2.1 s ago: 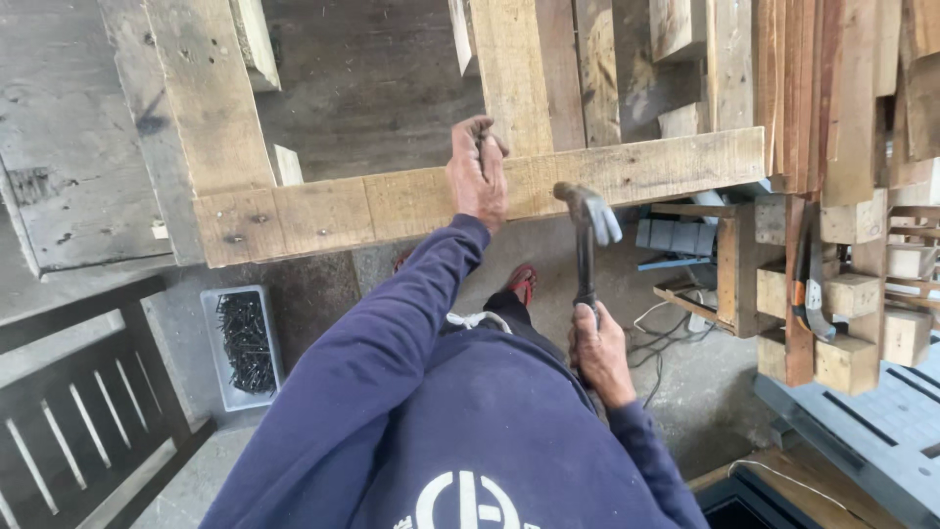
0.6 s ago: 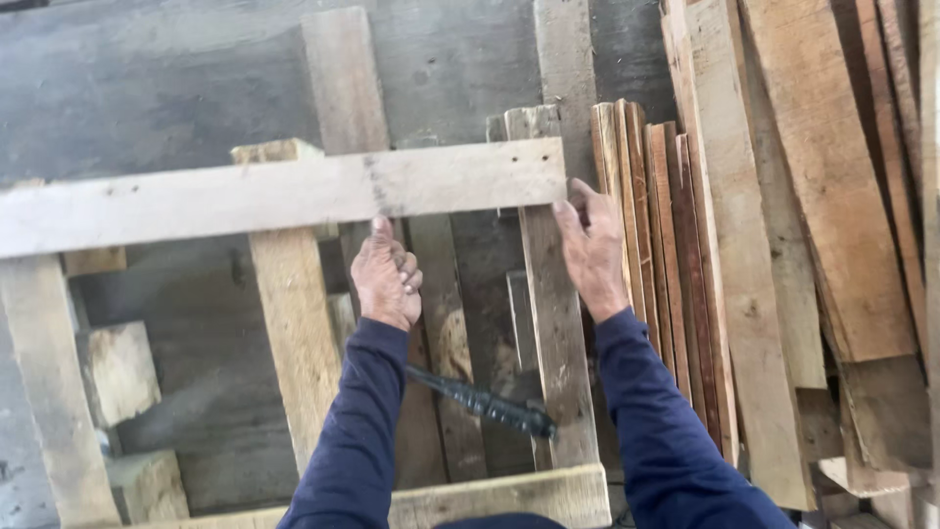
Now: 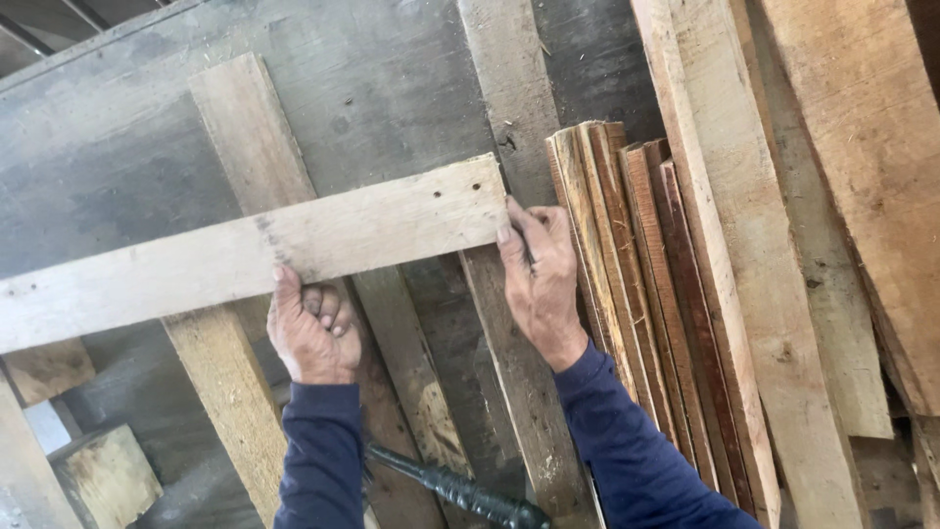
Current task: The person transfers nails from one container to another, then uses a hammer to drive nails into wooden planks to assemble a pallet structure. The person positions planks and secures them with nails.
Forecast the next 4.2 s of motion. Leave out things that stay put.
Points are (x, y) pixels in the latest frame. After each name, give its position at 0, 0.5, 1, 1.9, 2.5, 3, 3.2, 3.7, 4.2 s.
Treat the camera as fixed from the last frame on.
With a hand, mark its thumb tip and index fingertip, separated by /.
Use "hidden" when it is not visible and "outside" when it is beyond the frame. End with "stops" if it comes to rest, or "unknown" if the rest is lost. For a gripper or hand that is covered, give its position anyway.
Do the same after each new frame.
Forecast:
claw hammer with black grip: (433, 479) (433, 479) (433, 479) (521, 489) (562, 444) (553, 438) (533, 436) (525, 450) (527, 392)
pale wooden plank: (228, 257) (225, 253) (189, 266) stops
handful of dark nails: hidden hidden (339, 339) (331, 498) (371, 483) (426, 335) (440, 185) (467, 159) (473, 156)
left hand: (277, 268)/(297, 282) (276, 266)/(298, 277) (304, 320)/(333, 303) (307, 472)/(317, 465) (346, 464)/(367, 449) (416, 324)/(433, 317) (451, 185)/(446, 194) (480, 164)/(474, 157) (488, 161)/(476, 154)
right hand: (501, 226)/(506, 198) (503, 225)/(506, 197) (457, 397)/(455, 360) outside/(524, 477) (550, 499)/(556, 473) (544, 496)/(550, 477) (536, 505)/(540, 473) (533, 478)/(541, 455) (508, 438)/(514, 421)

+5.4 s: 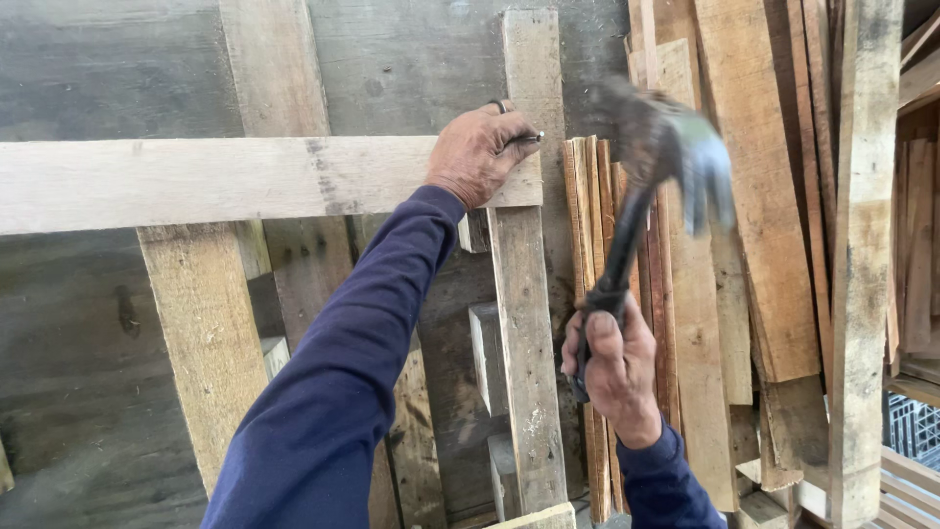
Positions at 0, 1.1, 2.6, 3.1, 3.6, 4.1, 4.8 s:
claw hammer with black grip: (620, 257) hidden (614, 299) (491, 348) (40, 338) outside outside
handful of dark nails: (514, 138) (433, 86) (448, 80) (164, 391) outside outside outside
left hand: (538, 147)/(531, 143) (446, 72)/(447, 62) (428, 50)/(447, 74) (117, 363)/(130, 338) outside outside outside
right hand: (597, 314)/(581, 310) (738, 350)/(709, 314) (613, 354)/(589, 349) (476, 403)/(475, 394) (35, 373)/(77, 379) outside/(34, 356) outside

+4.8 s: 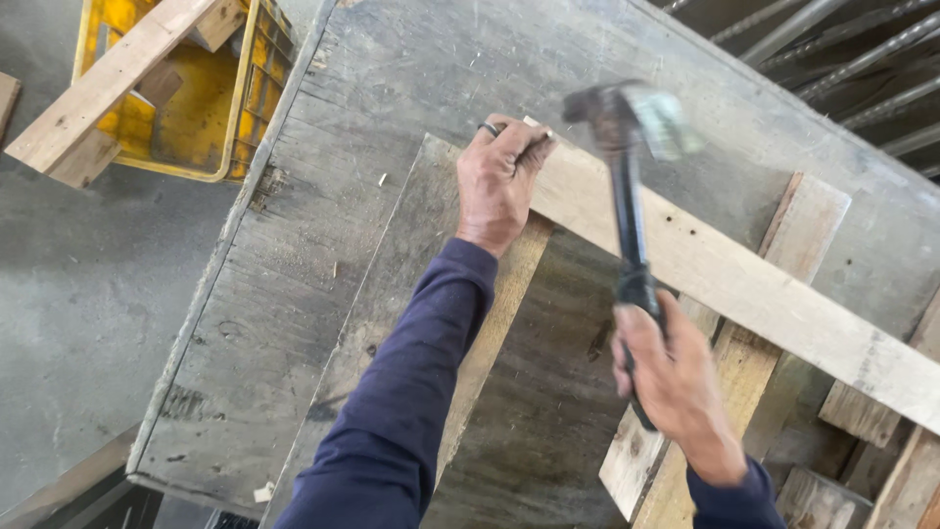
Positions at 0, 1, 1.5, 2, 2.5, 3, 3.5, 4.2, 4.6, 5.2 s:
claw hammer with black grip: (632, 257) (650, 301) (626, 341) (617, 356) (600, 298) (667, 303) (605, 429) (572, 398) (628, 441) (536, 324)
pale wooden plank: (742, 285) (745, 287) (737, 305) (735, 303) (734, 290) (745, 295) (731, 291) stops
single nail: (540, 138) (527, 176) stops
left hand: (550, 137)/(547, 124) (541, 119)/(538, 133) (521, 147)/(527, 159) (523, 151)/(516, 163) (526, 147)/(520, 158) (532, 149)/(533, 150) (536, 162)/(537, 155) stops
right hand: (635, 308)/(623, 304) (640, 355)/(619, 357) (617, 391)/(596, 395) (604, 405)/(587, 404) (605, 355)/(598, 357) (644, 382)/(629, 379) (606, 479)/(582, 492) (579, 421)/(557, 436) (588, 507)/(589, 510) (558, 396)/(582, 379)

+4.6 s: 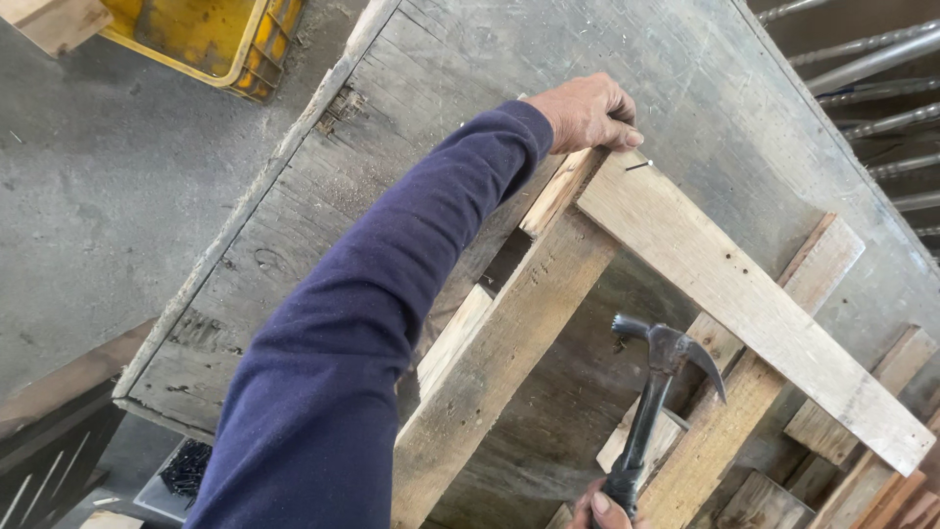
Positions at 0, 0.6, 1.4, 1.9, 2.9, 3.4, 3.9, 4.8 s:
claw hammer with black grip: (639, 433) (594, 311) (589, 372) (711, 317) (770, 284) (614, 349) (646, 346) (684, 299)
pale wooden plank: (764, 313) (763, 309) (761, 315) (769, 320) (775, 314) (779, 323) (777, 327) (785, 328)
left hand: (638, 145)/(629, 141) (641, 145)/(630, 148) (634, 144)/(621, 139) (629, 136)/(617, 134) (630, 137)/(622, 137) (630, 135)/(616, 139) (627, 133)/(613, 139) (559, 115)/(539, 124)
right hand: (595, 489)/(591, 492) (611, 385)/(631, 371) (595, 426)/(614, 408) (713, 359)/(695, 351) (783, 320)/(746, 340) (602, 415)/(594, 413) (624, 400)/(615, 396) (693, 347)/(675, 340)

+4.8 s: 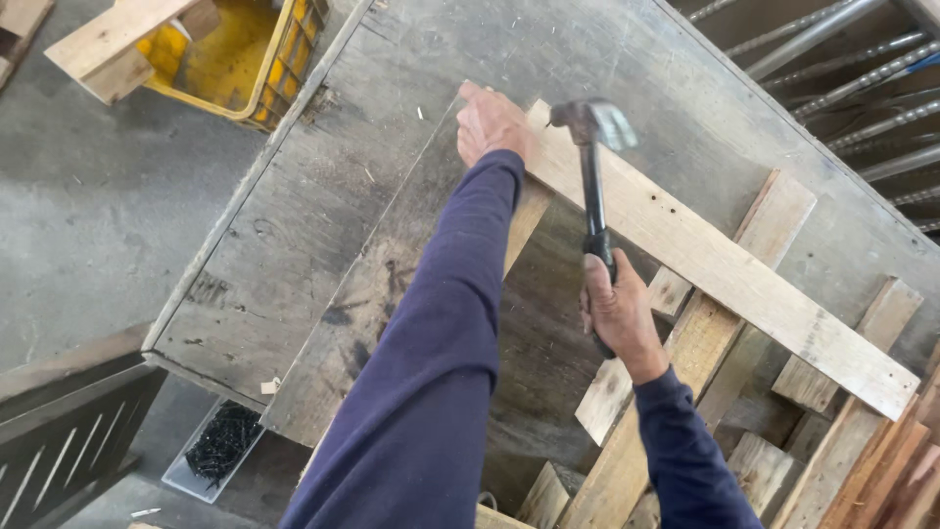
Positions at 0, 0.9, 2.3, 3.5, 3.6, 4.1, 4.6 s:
claw hammer with black grip: (595, 223) (894, 279) (636, 228) (892, 443) (889, 441) (750, 413) (685, 370)
pale wooden plank: (720, 264) (720, 264) (720, 264) (696, 259) (687, 252) (699, 257) (688, 251)
handful of dark nails: hidden hidden (434, 222) hidden hidden (633, 147) (621, 140)
left hand: (491, 91)/(480, 103) (485, 89)/(478, 105) (470, 226)/(426, 218) (632, 149)/(601, 159) (630, 148)/(600, 157) (645, 152)/(636, 137) (649, 156)/(629, 161)
right hand: (602, 260)/(597, 264) (746, 301)/(713, 263) (649, 255)/(622, 279) (884, 460)/(849, 465) (882, 457)/(848, 464) (753, 469)/(753, 452) (701, 424)/(706, 432)

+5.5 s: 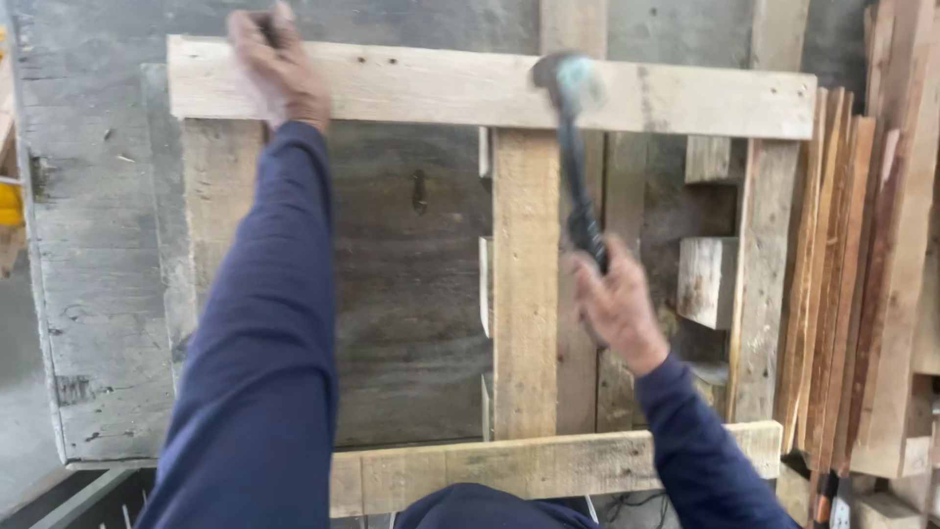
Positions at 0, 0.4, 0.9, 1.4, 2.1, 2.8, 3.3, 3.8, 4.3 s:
claw hammer with black grip: (577, 191) (535, 306) (610, 252) (610, 212) (619, 208) (617, 162) (624, 154) outside outside
handful of dark nails: (267, 29) (346, 161) (509, 191) (524, 169) (526, 56) (528, 64) (454, 35) (456, 35) (458, 44)
left hand: (273, 4)/(272, 20) (321, 139)/(348, 129) (487, 164)/(499, 158) (511, 142)/(512, 145) (555, 63)/(547, 57) (554, 76)/(554, 69) (469, 20)/(475, 30) (466, 13)/(473, 27) (470, 21)/(470, 29)
right hand: (573, 262)/(572, 257) (548, 362)/(551, 352) (607, 301)/(600, 295) (602, 247)/(595, 257) (611, 252)/(604, 258) (625, 221)/(622, 229) (641, 198)/(632, 212) (643, 169)/(626, 175) (932, 187)/(847, 153)

